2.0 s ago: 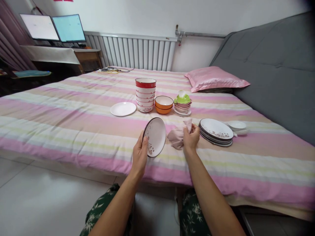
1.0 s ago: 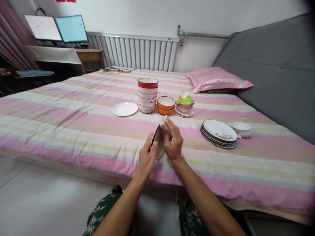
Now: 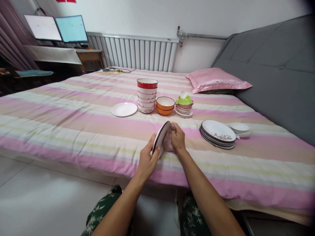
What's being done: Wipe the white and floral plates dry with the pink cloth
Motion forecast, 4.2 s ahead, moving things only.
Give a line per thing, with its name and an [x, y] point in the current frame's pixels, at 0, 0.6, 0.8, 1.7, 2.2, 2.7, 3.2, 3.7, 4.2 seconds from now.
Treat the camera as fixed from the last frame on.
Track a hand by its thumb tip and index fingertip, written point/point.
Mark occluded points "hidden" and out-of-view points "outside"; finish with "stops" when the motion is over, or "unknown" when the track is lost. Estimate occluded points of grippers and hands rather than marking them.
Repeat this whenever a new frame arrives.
white floral plate with dark rim: [161, 138] [160, 139] [158, 142] [167, 142] [164, 140] [157, 137] [148, 140] [145, 142] [145, 140]
pink cloth: [168, 140] [168, 136] [161, 134] [171, 130] [168, 146] [164, 146] [163, 154] [162, 156] [154, 159]
left hand: [159, 147]/[157, 133] [158, 153]/[160, 134] [157, 153]/[160, 134] [160, 157]/[166, 136] [158, 157]/[161, 135] [155, 152]/[153, 132] [149, 147]/[142, 135] [140, 142]/[141, 139] [137, 143]/[143, 140]
right hand: [174, 132]/[168, 123] [175, 130]/[168, 118] [167, 140]/[158, 129] [179, 125]/[172, 122] [174, 126]/[168, 128] [168, 129]/[164, 133] [159, 138]/[157, 135] [156, 146]/[153, 145] [144, 149]/[139, 148]

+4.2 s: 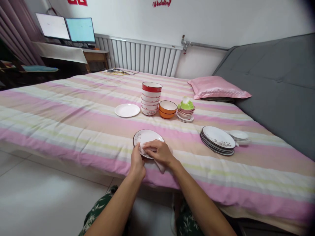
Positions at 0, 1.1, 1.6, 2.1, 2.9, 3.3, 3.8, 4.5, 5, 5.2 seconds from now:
white floral plate with dark rim: [148, 142] [147, 144] [148, 144] [151, 143] [158, 140] [159, 141] [157, 141] [158, 139] stops
pink cloth: [157, 161] [160, 156] [168, 164] [161, 161] [162, 146] [167, 152] [174, 165] [172, 169] [164, 157] [163, 152]
right hand: [147, 150]/[143, 148] [154, 138]/[152, 139] [157, 150]/[155, 149] [151, 146]/[147, 144] [163, 130]/[164, 127] [169, 137]/[166, 135] [167, 153]/[164, 151] [161, 154]/[157, 154] [158, 139]/[156, 137] [161, 133]/[161, 131]

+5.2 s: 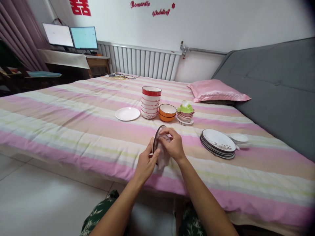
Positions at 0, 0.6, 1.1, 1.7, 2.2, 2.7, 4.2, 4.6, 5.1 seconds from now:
white floral plate with dark rim: [158, 141] [158, 143] [152, 144] [152, 136] [169, 153] [163, 153] stops
pink cloth: [163, 156] [165, 155] [172, 152] [183, 143] [194, 135] [177, 149] [176, 152] [165, 152] [179, 163]
left hand: [159, 148]/[156, 136] [156, 151]/[154, 136] [148, 151]/[143, 140] [151, 150]/[146, 136] [165, 159]/[169, 152] [146, 156]/[151, 149] [162, 167]/[143, 150] [162, 166]/[142, 150] unknown
right hand: [161, 137]/[160, 135] [165, 138]/[165, 136] [171, 135]/[173, 135] [194, 128]/[196, 127] [202, 124]/[204, 121] [174, 135]/[172, 131] [151, 143]/[148, 143] [161, 139]/[159, 140] [170, 145]/[169, 145]

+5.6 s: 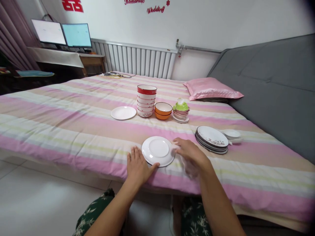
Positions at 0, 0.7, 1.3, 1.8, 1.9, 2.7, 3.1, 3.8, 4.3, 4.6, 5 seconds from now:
pink cloth: [188, 167] [185, 167] [171, 164] [168, 151] [167, 153] [155, 154] [153, 153] [168, 152] [175, 160] [179, 168] [178, 160]
left hand: [157, 163]/[138, 148] [158, 163]/[138, 148] [154, 163]/[137, 149] [148, 164]/[138, 149] [148, 164]/[138, 149] [155, 166]/[139, 148] [155, 166]/[138, 149] [151, 166]/[139, 149] [154, 172]/[141, 148] [156, 167]/[142, 147] [154, 163]/[143, 147]
right hand: [175, 149]/[172, 142] [173, 158]/[170, 155] [162, 159]/[154, 161] [146, 157]/[141, 157] [145, 155]/[141, 154] [151, 139]/[150, 137] [149, 139]/[148, 140] [145, 158]/[141, 159] [164, 166]/[155, 169] [174, 161]/[167, 164] [175, 146]/[172, 143]

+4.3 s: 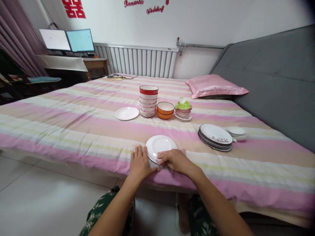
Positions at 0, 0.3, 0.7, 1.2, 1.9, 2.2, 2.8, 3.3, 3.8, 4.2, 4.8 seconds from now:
pink cloth: [177, 157] [182, 165] [181, 158] [174, 157] [174, 145] [159, 147] [178, 158] [180, 171] [175, 161] [175, 164] [178, 152]
left hand: [158, 169]/[144, 147] [159, 165]/[145, 146] [157, 161]/[147, 146] stops
right hand: [167, 163]/[158, 166] [176, 159]/[170, 161] [177, 144]/[174, 141] [168, 137]/[164, 137] [150, 143]/[147, 143] [156, 137]/[154, 137] [171, 141]/[169, 140] [173, 153]/[173, 150] [166, 141]/[167, 137] [164, 144]/[163, 143] [156, 144]/[153, 142]

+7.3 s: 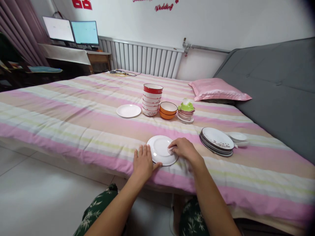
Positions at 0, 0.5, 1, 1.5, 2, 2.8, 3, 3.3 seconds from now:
pink cloth: [181, 161] [186, 152] [156, 148] [168, 158] [169, 145] [167, 147] stops
right hand: [175, 150]/[169, 149] [164, 142]/[160, 139] [158, 147]/[153, 145] [170, 156]/[162, 156] [171, 144]/[166, 143] [167, 141]/[162, 138] stops

